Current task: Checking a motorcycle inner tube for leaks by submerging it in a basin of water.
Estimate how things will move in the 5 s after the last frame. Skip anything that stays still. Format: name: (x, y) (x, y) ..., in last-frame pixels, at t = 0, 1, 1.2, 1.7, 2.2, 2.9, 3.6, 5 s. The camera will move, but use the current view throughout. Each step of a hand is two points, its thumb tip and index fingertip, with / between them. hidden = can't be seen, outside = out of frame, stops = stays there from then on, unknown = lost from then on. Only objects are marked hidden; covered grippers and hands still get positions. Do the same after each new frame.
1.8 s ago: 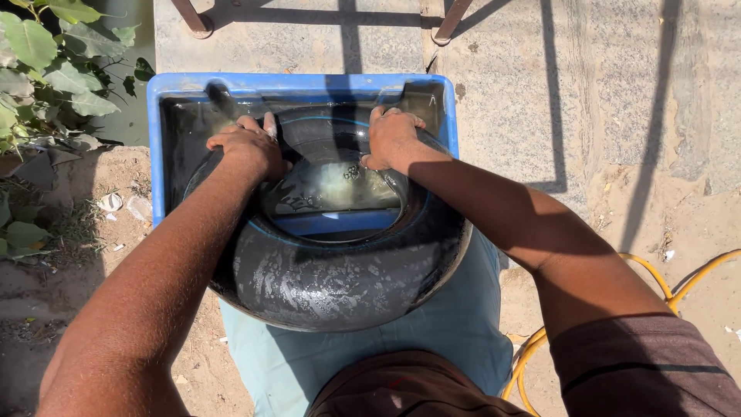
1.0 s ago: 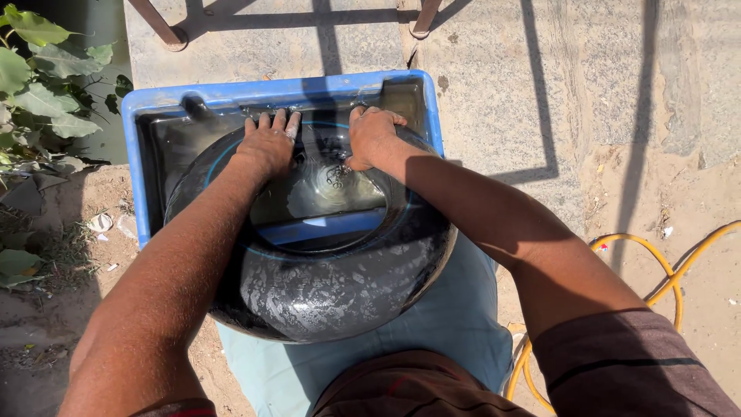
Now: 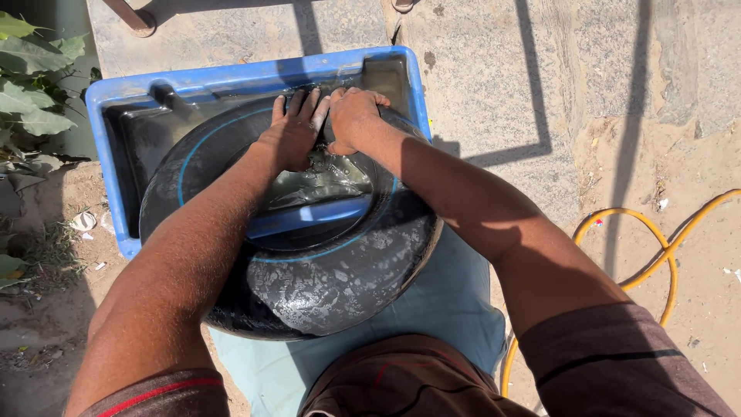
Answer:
left hand: (314, 169)/(323, 94) (315, 172)/(326, 95) (316, 175)/(326, 96) (318, 174)/(325, 95) (321, 173)/(325, 96) (311, 169)/(326, 98) (313, 172)/(327, 99) (332, 156)/(327, 95)
right hand: (332, 155)/(346, 95) (332, 156)/(346, 95) (332, 155)/(346, 95) (332, 156)/(345, 95) (332, 157)/(344, 95) (331, 158)/(344, 97) (331, 138)/(345, 95) (327, 133)/(342, 86)

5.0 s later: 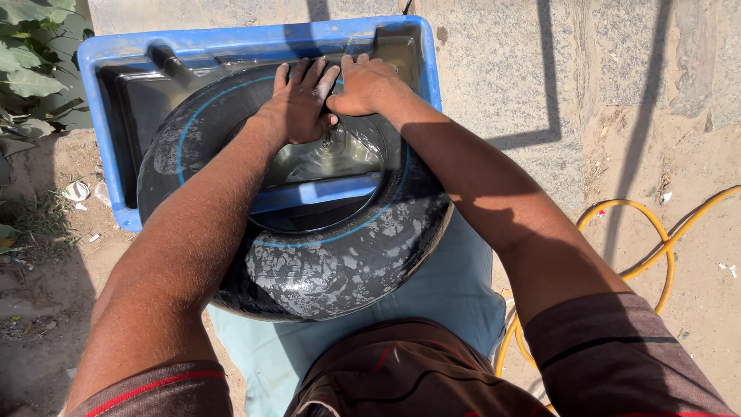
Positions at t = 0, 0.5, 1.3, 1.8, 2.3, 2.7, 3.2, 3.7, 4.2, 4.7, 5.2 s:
black inflated inner tube: (295, 192) (295, 193) (294, 192) (295, 192) (295, 190) (296, 187) (312, 184) (322, 206) (413, 230) outside outside
left hand: (337, 130)/(334, 64) (333, 153)/(334, 69) (333, 149)/(333, 68) (307, 128)/(333, 68) (328, 149)/(334, 64) (324, 142)/(332, 64) (211, 130)/(191, 117) (96, 201)/(125, 162) (167, 95)/(220, 101) outside/(726, 76) outside
right hand: (333, 104)/(350, 55) (333, 105)/(350, 56) (333, 104)/(350, 56) (333, 105)/(350, 56) (333, 102)/(351, 54) (334, 103)/(351, 54) (368, 101)/(378, 52) (490, 146)/(471, 136) (637, 202)/(603, 186) outside outside

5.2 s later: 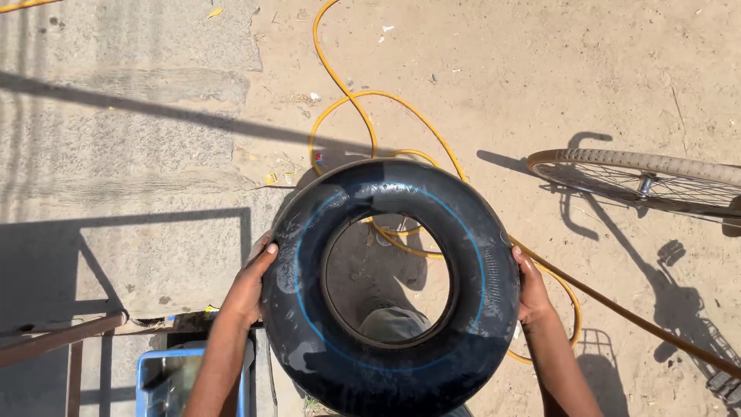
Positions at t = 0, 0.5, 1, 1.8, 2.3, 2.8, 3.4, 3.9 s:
black inflated inner tube: (390, 286) (430, 271) (447, 246) (368, 259) (210, 304) (138, 249) outside outside
left hand: (271, 249)/(278, 236) (298, 214)/(307, 221) (366, 189)/(409, 180) (348, 352)/(317, 267) (163, 378)/(180, 288) (189, 347)/(103, 275) outside outside
right hand: (515, 248)/(491, 252) (601, 274)/(538, 260) (525, 305)/(468, 212) (413, 220)/(364, 236) (313, 315)/(256, 305) (169, 152)/(116, 184) (94, 157)/(56, 173) outside

